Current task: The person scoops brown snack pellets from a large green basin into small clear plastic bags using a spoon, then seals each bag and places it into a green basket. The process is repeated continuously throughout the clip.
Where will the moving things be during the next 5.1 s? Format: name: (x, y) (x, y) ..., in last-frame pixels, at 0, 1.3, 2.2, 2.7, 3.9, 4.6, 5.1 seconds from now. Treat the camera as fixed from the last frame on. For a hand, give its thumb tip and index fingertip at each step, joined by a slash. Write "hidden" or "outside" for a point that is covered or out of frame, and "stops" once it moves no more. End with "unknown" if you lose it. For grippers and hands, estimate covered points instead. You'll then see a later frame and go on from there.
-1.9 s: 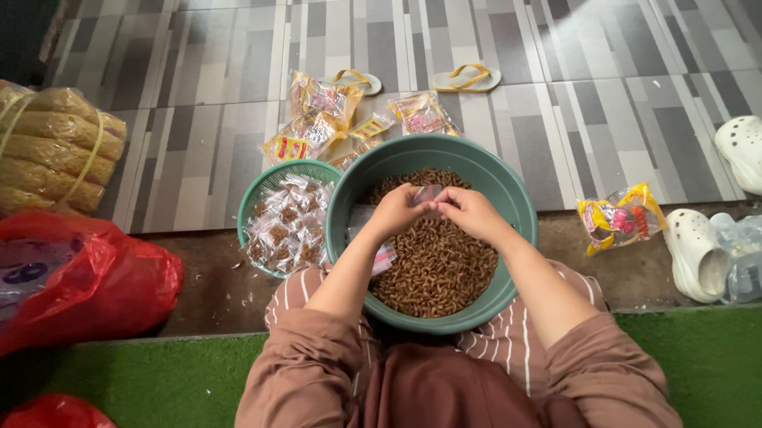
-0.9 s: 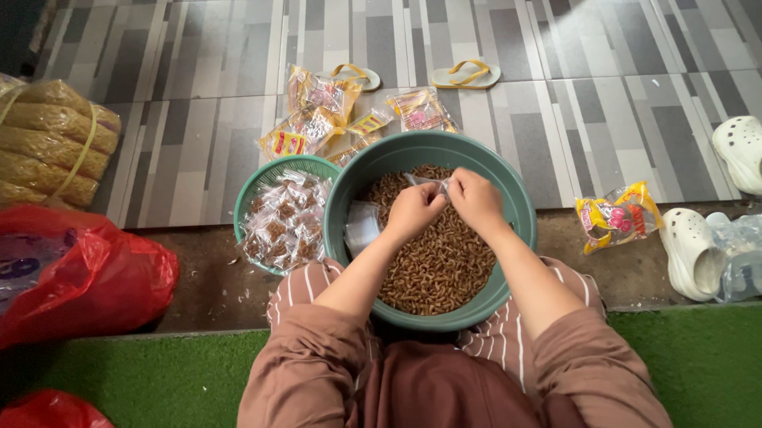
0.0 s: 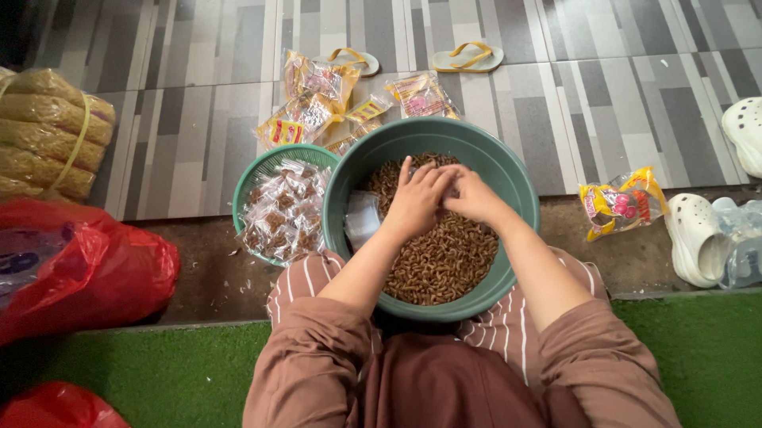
small clear zip bag: (450, 190) (408, 171) (406, 174) (415, 197) (417, 180) (408, 162) (433, 196)
metal spoon: hidden (466, 204) (447, 206) (448, 193) (465, 181) (474, 181) (454, 189)
left hand: (443, 208)/(453, 172) (417, 187)/(404, 167) (412, 190)/(401, 168) (412, 210)/(408, 193) (427, 189)/(424, 164) (418, 170)/(409, 131) (439, 212)/(436, 178)
right hand: (444, 200)/(439, 184) (484, 205)/(480, 204) (461, 209)/(453, 205) (474, 195)/(464, 192) (498, 185)/(488, 179) (505, 186)/(497, 179) (487, 193)/(480, 186)

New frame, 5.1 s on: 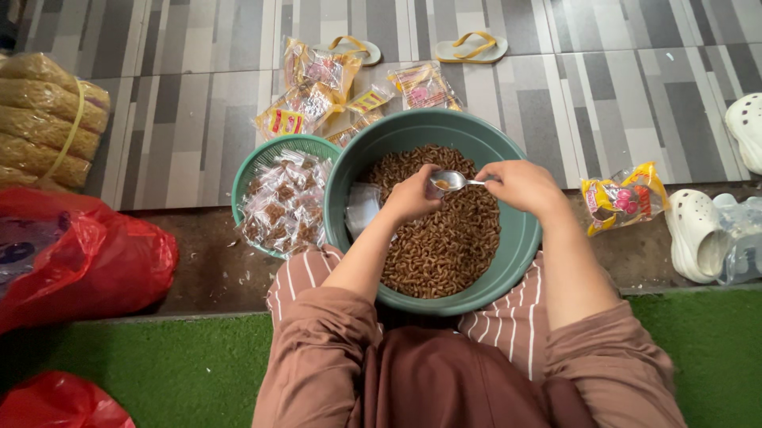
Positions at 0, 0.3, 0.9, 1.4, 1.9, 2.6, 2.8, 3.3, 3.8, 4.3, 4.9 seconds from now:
small clear zip bag: (433, 188) (433, 179) (394, 151) (432, 174) (455, 173) (463, 169) (456, 173) (452, 172) (455, 176) (452, 182) (444, 171)
metal spoon: (455, 181) (460, 172) (491, 221) hidden hidden hidden hidden hidden hidden hidden hidden
left hand: (440, 204)/(437, 169) (442, 199)/(435, 159) (418, 163)/(392, 117) (448, 191)/(428, 137) (456, 199)/(436, 142) (441, 167)/(455, 171) (443, 165)/(448, 167) (440, 163)/(440, 162) (448, 169)/(447, 169) (452, 176)/(450, 178) (432, 157)/(435, 160)
right hand: (488, 186)/(481, 178) (501, 180)/(491, 172) (504, 207)/(503, 207) (461, 163)/(458, 142) (474, 164)/(473, 159) (489, 145)/(487, 147) (474, 156)/(473, 157) (470, 167)/(469, 147) (465, 173)/(462, 148) (458, 178)/(454, 155) (460, 172)/(465, 141)

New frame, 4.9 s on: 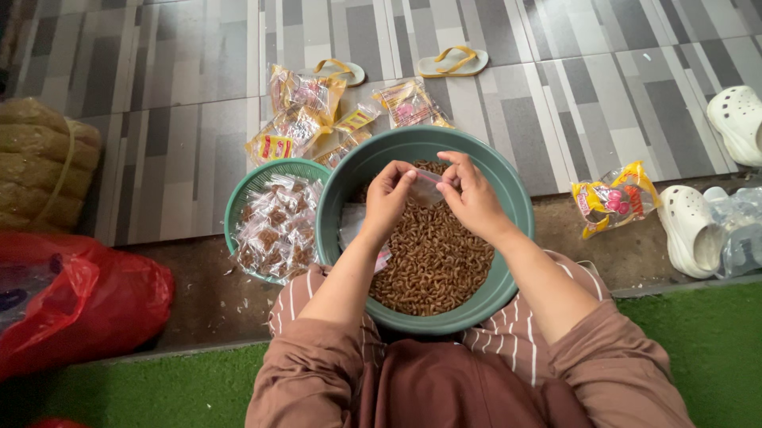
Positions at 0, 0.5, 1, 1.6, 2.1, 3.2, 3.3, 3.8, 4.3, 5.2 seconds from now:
small clear zip bag: (425, 187) (339, 166) hidden hidden hidden hidden hidden hidden hidden hidden
small clear zip bag: hidden hidden hidden hidden hidden (408, 177) (409, 178) (433, 181) (430, 186) (415, 177)
stack of empty clear zip bags: (358, 234) (358, 234) (358, 234) (376, 245) (375, 244) (388, 242) stops
left hand: (412, 173)/(415, 176) (316, 154)/(320, 147) (348, 192)/(335, 176) (350, 231)/(349, 227) (348, 227)/(346, 229) (392, 178)/(393, 185) (392, 178)/(392, 183) (429, 199)/(421, 203) (428, 199)/(425, 202) (429, 189)/(419, 198)
right hand: (440, 187)/(442, 156) (437, 192)/(440, 158) (427, 212)/(419, 178) (436, 227)/(425, 202) (436, 231)/(426, 207) (430, 196)/(429, 201) (427, 200)/(429, 204) (423, 207)/(434, 208) (426, 213)/(432, 209) (440, 200)/(431, 191)

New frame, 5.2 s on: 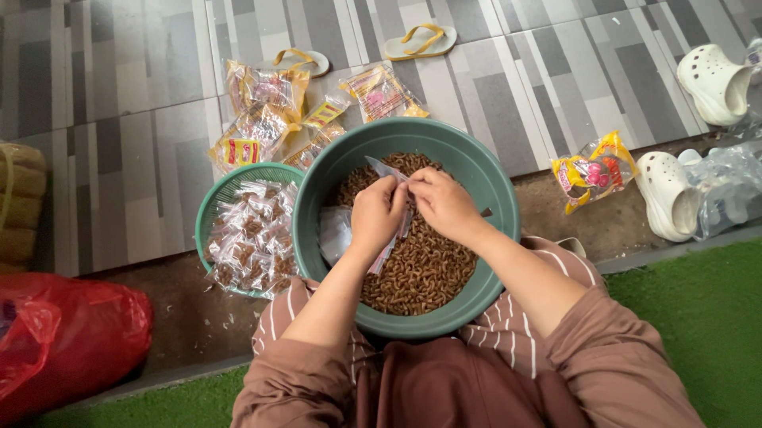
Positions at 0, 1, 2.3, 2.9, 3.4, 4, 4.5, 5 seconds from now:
small clear zip bag: (388, 174) (380, 184) (371, 176) (383, 206) (408, 209) (403, 207) (401, 208) (361, 204)
metal spoon: hidden hidden (427, 230) (421, 204) (420, 203) (422, 197) (422, 198) (444, 197)
left hand: (405, 186)/(395, 195) (399, 192)/(378, 179) (389, 183)/(366, 157) (383, 219)/(364, 194) (414, 232)/(405, 195) (414, 226)/(401, 196) (416, 221)/(406, 190) (342, 180)/(363, 131)
right hand: (417, 195)/(407, 187) (424, 193)/(424, 171) (440, 229)/(435, 227) (443, 201)/(437, 202) (445, 201)/(436, 198) (449, 193)/(440, 188) (452, 194)/(444, 189) (476, 196)/(459, 194)

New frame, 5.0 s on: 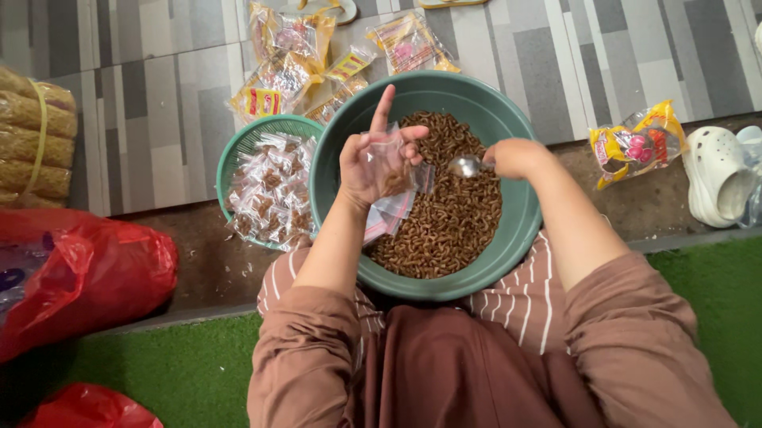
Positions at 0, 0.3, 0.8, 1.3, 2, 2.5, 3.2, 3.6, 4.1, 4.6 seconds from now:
small clear zip bag: (385, 164) (385, 160) (405, 145) (426, 152) (443, 138) (436, 139) (438, 149) (428, 142) (321, 120) hidden
left hand: (367, 136)/(392, 86) (367, 129)/(398, 85) (433, 160)/(395, 96) (438, 159)/(415, 115) (436, 143)/(445, 138) (424, 132)/(423, 132) (437, 143)/(435, 144) (412, 128)/(412, 132) (305, 113)/(307, 105) (383, 172)/(385, 163)
right hand: (505, 168)/(487, 164) (501, 173)/(488, 174) (496, 181)/(499, 185) (443, 150)/(442, 145) (458, 129)/(456, 125) (455, 132)/(456, 110) (446, 145)/(435, 119) (450, 147)/(450, 88) (445, 160)/(445, 107) (436, 184)/(421, 162)

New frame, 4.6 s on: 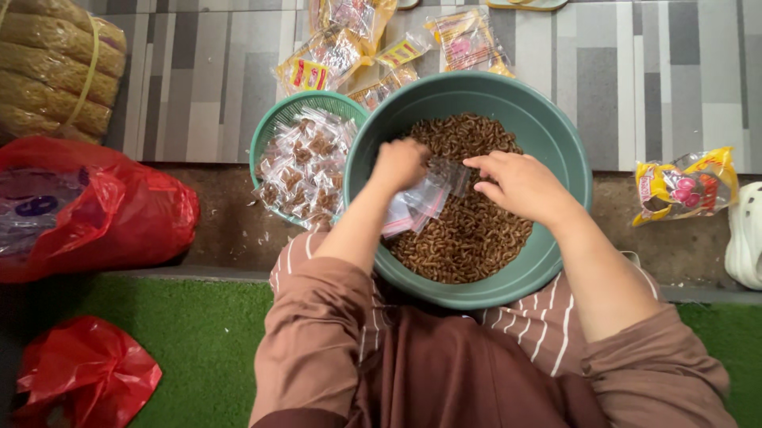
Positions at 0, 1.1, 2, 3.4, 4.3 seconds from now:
small clear zip bag: hidden (464, 174) (480, 137) (482, 135) (486, 146)
left hand: (420, 167)/(423, 158) (463, 166)/(461, 163) (455, 136)/(470, 129) (489, 146)/(480, 152) (486, 163)/(481, 132)
right hand: (478, 188)/(466, 164) (480, 176)/(480, 122) (493, 151)/(482, 157) (507, 136)/(505, 136) (509, 137)/(498, 135)

